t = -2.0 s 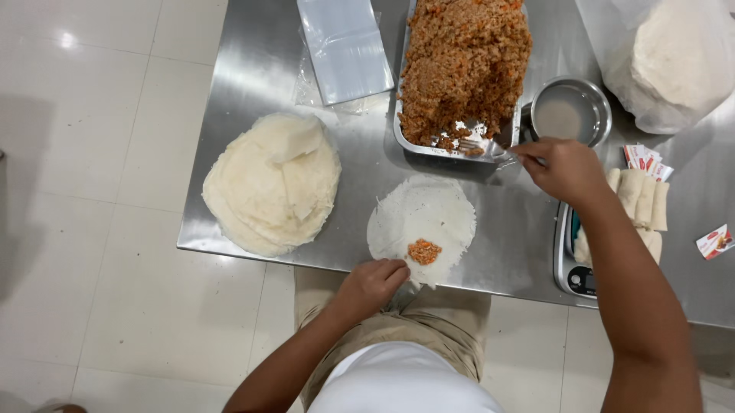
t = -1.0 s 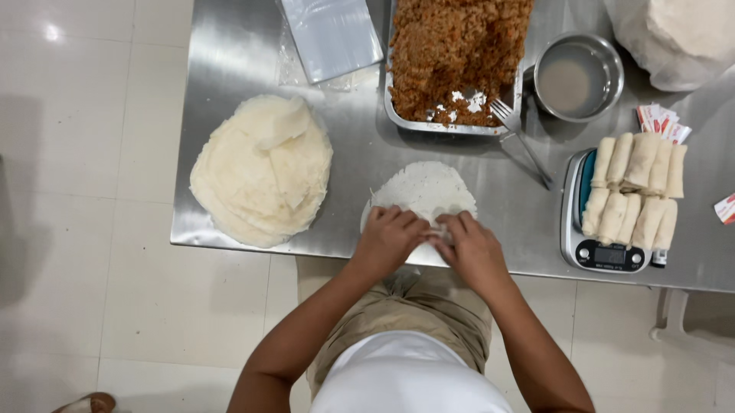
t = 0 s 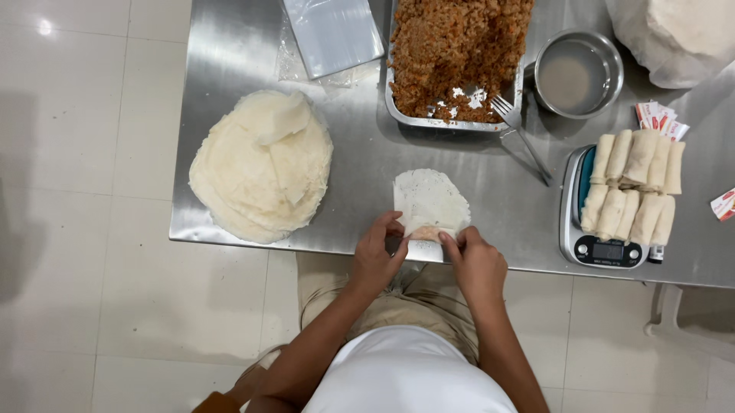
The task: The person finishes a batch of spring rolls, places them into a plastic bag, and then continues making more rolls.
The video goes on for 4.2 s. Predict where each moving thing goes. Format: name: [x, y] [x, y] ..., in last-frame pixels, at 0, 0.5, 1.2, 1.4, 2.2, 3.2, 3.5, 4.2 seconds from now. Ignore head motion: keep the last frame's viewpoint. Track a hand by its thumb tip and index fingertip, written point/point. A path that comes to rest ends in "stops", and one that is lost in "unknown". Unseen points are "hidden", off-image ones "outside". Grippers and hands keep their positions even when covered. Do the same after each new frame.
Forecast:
spring roll wrapper with filling: [430, 209] [420, 209] [424, 197] [426, 197] [426, 196] [648, 217] [632, 221] [632, 221]
left hand: [404, 237]/[398, 212] [416, 243]/[419, 236] [416, 201]/[410, 196] [415, 208]/[414, 203] [416, 212]/[420, 201] [401, 217]/[402, 205] [360, 126]/[360, 111] [313, 71]/[303, 66]
right hand: [443, 236]/[460, 248] [418, 242]/[421, 235] [431, 204]/[444, 203] [477, 163]/[502, 152] [427, 215]/[426, 206] [649, 225]/[653, 224] [507, 252]/[512, 233] [464, 233]/[465, 223]

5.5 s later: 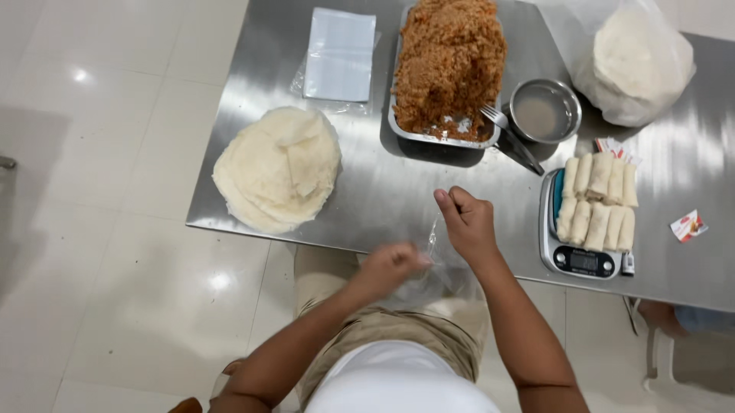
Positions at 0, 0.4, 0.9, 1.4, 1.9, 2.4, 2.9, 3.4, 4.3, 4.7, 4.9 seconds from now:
spring roll wrapper with filling: [597, 227] [597, 227] [597, 227] [597, 227] [597, 227] [597, 227] [602, 219] [505, 247] [480, 244] [476, 251] [476, 249]
clear plastic bag: [427, 258] [350, 231] [404, 210] [446, 197] [482, 183] [472, 194] [451, 156] stops
clear plastic bag: [434, 235] [345, 143] [368, 124] stops
spring roll: hidden hidden hidden [592, 216] [592, 216] [592, 216] [593, 210] [529, 214] [491, 231] [487, 239] [489, 238]
spring roll: hidden hidden hidden [575, 216] [575, 216] [575, 216] [575, 216] [575, 216] [568, 212] [486, 226] [495, 232]
left hand: [427, 261]/[418, 270] [349, 224]/[353, 223] [392, 236]/[382, 235] [429, 228]/[424, 228] [444, 251]/[437, 259] [415, 188]/[409, 158] [587, 190]/[585, 194] [522, 208]/[525, 198] [474, 241]/[483, 225] [474, 247]/[488, 235] [472, 246]/[493, 222]
right hand: [439, 190]/[455, 222] [342, 116]/[353, 84] [433, 193]/[448, 184] [435, 252]/[436, 248] [436, 197]/[450, 175] [425, 222]/[458, 177] [596, 222]/[607, 206] [504, 255]/[514, 245] [563, 227]/[575, 216] [491, 233]/[485, 219] [610, 226]/[625, 225]

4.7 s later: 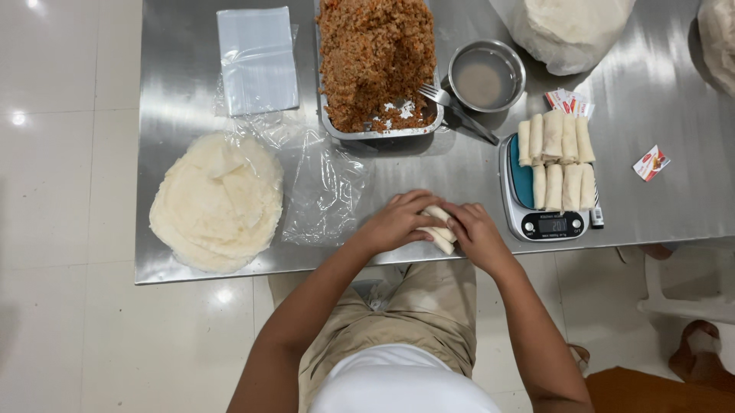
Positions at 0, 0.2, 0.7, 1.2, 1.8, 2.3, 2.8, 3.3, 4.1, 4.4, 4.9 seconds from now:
spring roll wrapper with filling: [439, 241] [439, 239] [436, 241] [435, 238] [421, 246] [368, 239] [370, 213] [375, 198] hidden hidden hidden
clear plastic bag: [324, 192] [324, 192] [324, 192] [324, 192] [324, 192] [360, 235] [386, 224] [396, 210] stops
spring roll: [443, 232] [445, 230] [443, 232] [442, 230] [425, 238] [372, 232] [374, 205] [380, 191] hidden hidden hidden
spring roll: [441, 216] [451, 221] [448, 220] [446, 219] [430, 230] [380, 223] [381, 198] [386, 184] hidden hidden hidden
spring roll: [572, 187] [572, 187] [572, 186] [447, 206] [437, 222] [388, 214] [388, 191] [393, 178] hidden hidden hidden
spring roll: hidden hidden hidden hidden hidden hidden hidden hidden [470, 233] [457, 230] [418, 256]
spring roll: hidden hidden hidden hidden hidden hidden [538, 192] [538, 192] [507, 208] [463, 218] [422, 246]
left hand: [434, 239]/[446, 224] [432, 238]/[449, 210] [430, 238]/[446, 216] [433, 238]/[448, 215] [332, 256]/[341, 228] [391, 269]/[389, 264] [393, 267]/[392, 263] [363, 210]/[366, 202] [485, 191]/[511, 187] [445, 220]/[458, 217] [409, 263]/[405, 258]
right hand: [449, 221]/[441, 206] [562, 193]/[576, 188] [567, 191]/[582, 178] [457, 203]/[449, 197] [421, 260]/[430, 228] [384, 250]/[391, 231] [367, 216]/[382, 189] [385, 216]/[388, 186] [469, 241]/[476, 227] [458, 235]/[462, 225] [421, 266]/[421, 257]

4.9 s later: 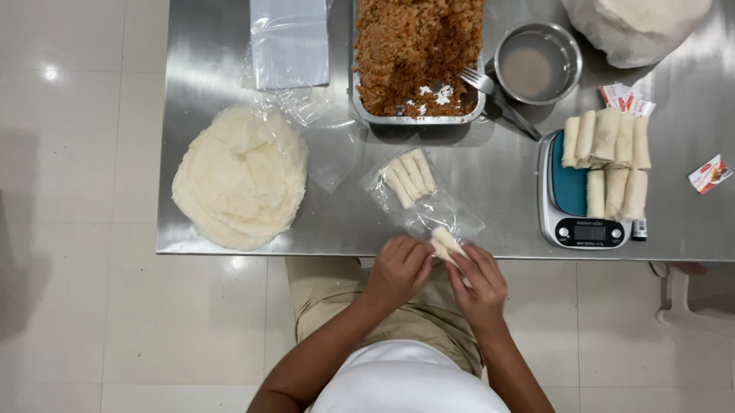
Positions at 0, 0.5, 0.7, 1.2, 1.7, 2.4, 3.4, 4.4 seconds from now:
spring roll: [444, 252] [413, 230] [406, 231] [402, 209] [385, 195] hidden hidden hidden
spring roll: [450, 242] [415, 219] [408, 221] [413, 203] [395, 190] hidden hidden hidden
spring roll: hidden hidden hidden hidden hidden hidden [505, 240] [487, 223]
spring roll: hidden hidden hidden hidden hidden hidden [610, 202] [494, 214]
left hand: [434, 258]/[430, 253] [399, 235]/[393, 214] [388, 194]/[394, 168] [425, 260]/[404, 240] [429, 264]/[420, 266] [412, 224]/[397, 158] [588, 173]/[641, 185] [471, 217]/[485, 207]
right hand: [446, 263]/[447, 253] [416, 236]/[421, 227] [407, 237]/[420, 225] [415, 237]/[418, 228] [406, 218]/[422, 218] [430, 235]/[439, 207] [499, 234]/[505, 225] [486, 225]/[489, 218]

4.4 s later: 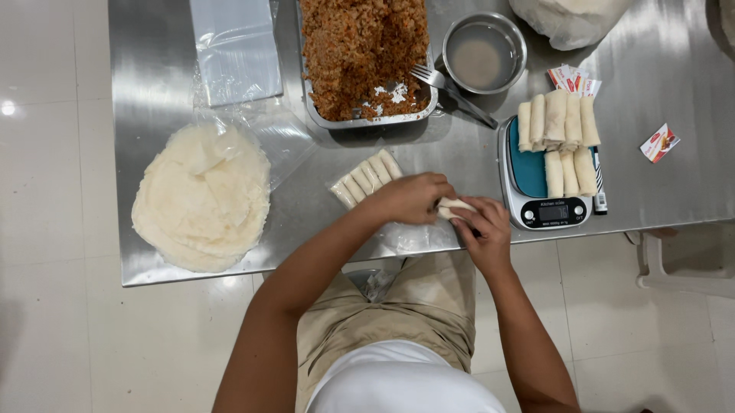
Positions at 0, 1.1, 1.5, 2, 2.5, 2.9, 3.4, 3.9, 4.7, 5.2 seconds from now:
clear plastic bag: [377, 193] [377, 193] [377, 193] [377, 193] [377, 193] [377, 193] [381, 205] [378, 194] [364, 202] [361, 207]
spring roll: [452, 215] [464, 217] [456, 228] [452, 232] [446, 236] [450, 232] [408, 241] [384, 213] hidden hidden
spring roll: [458, 205] [468, 207] [463, 219] [457, 222] [452, 228] [455, 221] [413, 237] [393, 206] hidden hidden
spring roll: [554, 174] [554, 174] [456, 201] [464, 213] [457, 220] [458, 212] [417, 232] [398, 199] hidden hidden
spring roll: hidden hidden [583, 167] [548, 173] [452, 199] [461, 201] [423, 230] [406, 191] hidden hidden
spring roll: hidden hidden [566, 168] [535, 175] [479, 207] stops
left hand: [437, 211]/[448, 200] [452, 220]/[457, 199] [451, 229]/[460, 213] [445, 231]/[458, 206] [441, 235]/[456, 212] [438, 244]/[437, 201] [414, 260]/[409, 262] [409, 248]/[406, 247] [363, 262]/[358, 270] [362, 267]/[356, 265]
right hand: [451, 217]/[453, 210] [531, 183]/[545, 175] [472, 207]/[466, 196] [538, 186]/[553, 177] [467, 209]/[461, 194] [449, 237]/[465, 203] [418, 265]/[428, 242] [402, 230]/[410, 201] [371, 250]/[374, 226] [384, 245]/[392, 228]

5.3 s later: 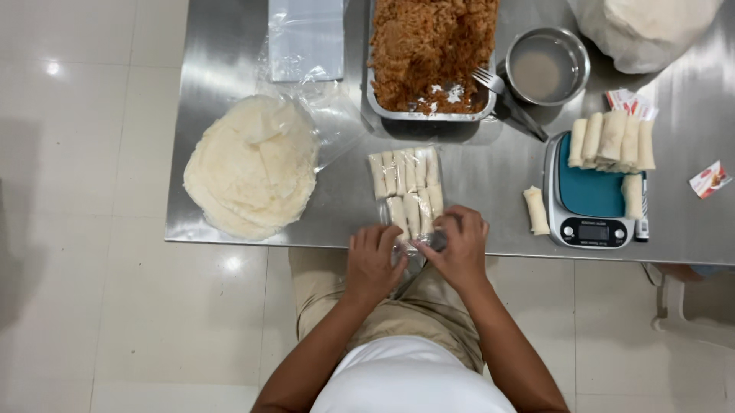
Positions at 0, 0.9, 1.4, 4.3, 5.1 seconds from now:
clear plastic bag: [408, 197] [411, 194] [411, 199] hidden [659, 258]
clear plastic bag: [320, 122] [320, 122] [320, 122] [384, 194] [390, 193]
spring roll: [536, 210] [530, 201] [410, 263] hidden hidden
spring roll: [633, 196] [553, 212] [415, 252] hidden hidden
left hand: [402, 255]/[398, 238] [401, 234]/[404, 221] [396, 242]/[405, 228] [337, 165]/[343, 161] [625, 275]/[637, 270]
right hand: [418, 243]/[437, 229] [527, 215]/[539, 195] [411, 269]/[414, 251] unknown

